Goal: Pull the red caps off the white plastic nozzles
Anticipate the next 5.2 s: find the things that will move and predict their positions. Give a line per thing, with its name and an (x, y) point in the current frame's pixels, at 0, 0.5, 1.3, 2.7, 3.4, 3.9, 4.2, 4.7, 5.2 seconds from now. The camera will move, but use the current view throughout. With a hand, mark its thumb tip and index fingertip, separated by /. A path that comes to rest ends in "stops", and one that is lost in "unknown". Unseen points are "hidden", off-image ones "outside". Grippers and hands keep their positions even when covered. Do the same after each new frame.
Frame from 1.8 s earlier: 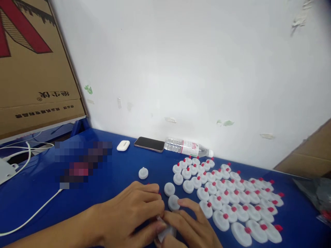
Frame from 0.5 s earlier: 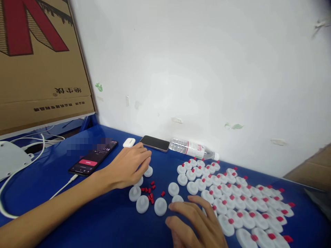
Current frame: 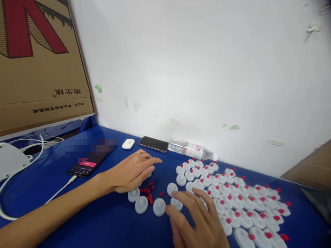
white plastic nozzle: (180, 169) (180, 169) (180, 169) hidden hidden hidden hidden (167, 205) (165, 202)
left hand: (152, 168)/(163, 163) (151, 167)/(161, 164) (140, 179)/(155, 177) (156, 185)/(154, 194) (160, 204)/(159, 207) (159, 210)/(154, 213) (155, 205)/(153, 209) (147, 196)/(155, 205) (147, 201)/(155, 208)
right hand: (178, 214)/(167, 208) (176, 201)/(168, 193) (169, 165)/(172, 165) (170, 186)/(168, 179) (176, 175)/(173, 183) (178, 176)/(175, 184) (177, 188)/(170, 199) (167, 204)/(164, 206) (164, 208)/(163, 200)

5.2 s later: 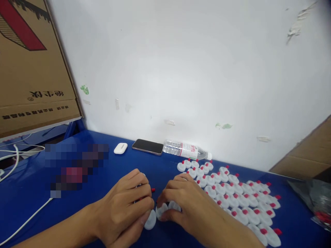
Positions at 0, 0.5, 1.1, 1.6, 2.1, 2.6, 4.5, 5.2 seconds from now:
white plastic nozzle: hidden hidden (192, 170) (173, 182) (164, 187) (178, 171) hidden (174, 169)
left hand: (143, 214)/(151, 221) (140, 198)/(148, 205) (142, 182)/(149, 189) (156, 190)/(156, 188) (154, 187)/(156, 192) (154, 188)/(149, 204) (156, 186)/(157, 188) (155, 182)/(155, 189)
right hand: (161, 217)/(160, 209) (181, 178)/(178, 171) (190, 164)/(190, 167) (174, 181)/(164, 176) (169, 185)/(161, 185) (181, 173)/(172, 176) unknown

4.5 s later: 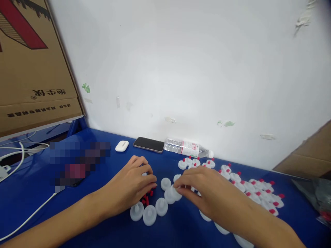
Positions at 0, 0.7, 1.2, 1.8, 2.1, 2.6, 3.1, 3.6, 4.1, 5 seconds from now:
white plastic nozzle: hidden (173, 167) (168, 174) stops
white plastic nozzle: (182, 165) (182, 165) (182, 165) (182, 165) (181, 167) (179, 173) (181, 183) (183, 195) (185, 208) (191, 219)
left hand: (155, 183)/(157, 185) (155, 179)/(155, 186) (153, 177)/(153, 185) (153, 175)/(153, 184) (153, 175)/(153, 184) (153, 181)/(161, 169) (156, 194)/(151, 201) (150, 189)/(142, 206) (152, 192)/(158, 194) (149, 187)/(158, 191)

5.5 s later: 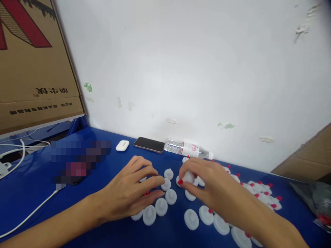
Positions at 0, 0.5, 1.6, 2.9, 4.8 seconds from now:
white plastic nozzle: (188, 178) (174, 196) hidden hidden (205, 193)
left hand: (158, 188)/(164, 186) (158, 199)/(165, 199) (149, 196)/(148, 211) (151, 182)/(158, 186) (149, 186)/(163, 188)
right hand: (184, 181)/(180, 182) (178, 201)/(167, 195) (176, 192)/(160, 182) (187, 167)/(177, 202) unknown

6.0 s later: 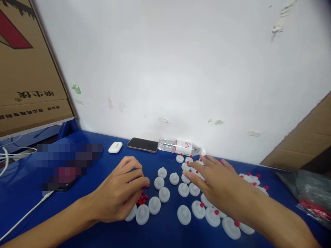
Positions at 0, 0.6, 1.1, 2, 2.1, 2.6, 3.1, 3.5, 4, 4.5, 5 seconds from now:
white plastic nozzle: (186, 178) (176, 183) (168, 188) hidden hidden hidden hidden hidden (149, 204) (155, 193) (162, 182)
left hand: (139, 183)/(150, 190) (134, 193)/(148, 194) (144, 181)/(156, 179) (142, 190)/(150, 197) (139, 197)/(149, 203) (138, 216)/(138, 232) (144, 224)/(142, 221) (134, 218)/(132, 236) (142, 204)/(143, 214) (140, 204)/(139, 218) (144, 178)/(127, 200)
right hand: (190, 174)/(185, 169) (186, 191)/(177, 184) (167, 193)/(165, 186) (164, 208)/(159, 220) (164, 210)/(160, 224) (149, 215)/(158, 233) (147, 222)/(156, 243) (142, 221)/(152, 235) (162, 212)/(161, 219) (162, 206)/(156, 216) (172, 178)/(166, 189)

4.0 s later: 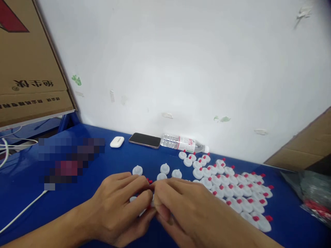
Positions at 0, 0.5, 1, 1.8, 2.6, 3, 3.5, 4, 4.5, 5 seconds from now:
white plastic nozzle: (154, 201) (161, 191) (168, 180) hidden (193, 175) stops
left hand: (146, 201)/(147, 211) (144, 200)/(143, 215) (148, 175)/(131, 196) (151, 177)/(148, 183) (145, 173)/(153, 177) (156, 188)/(154, 186) (150, 177)/(137, 198) (153, 179)/(152, 190) (152, 178)/(154, 188) (148, 173)/(159, 167)
right hand: (167, 210)/(167, 219) (166, 204)/(161, 213) (179, 176)/(172, 187) (189, 163)/(187, 168) (188, 156)/(189, 161) (164, 199)/(167, 199) (184, 177)/(175, 187) (188, 154)/(183, 156) (179, 158)/(178, 153) (178, 150)/(179, 157)

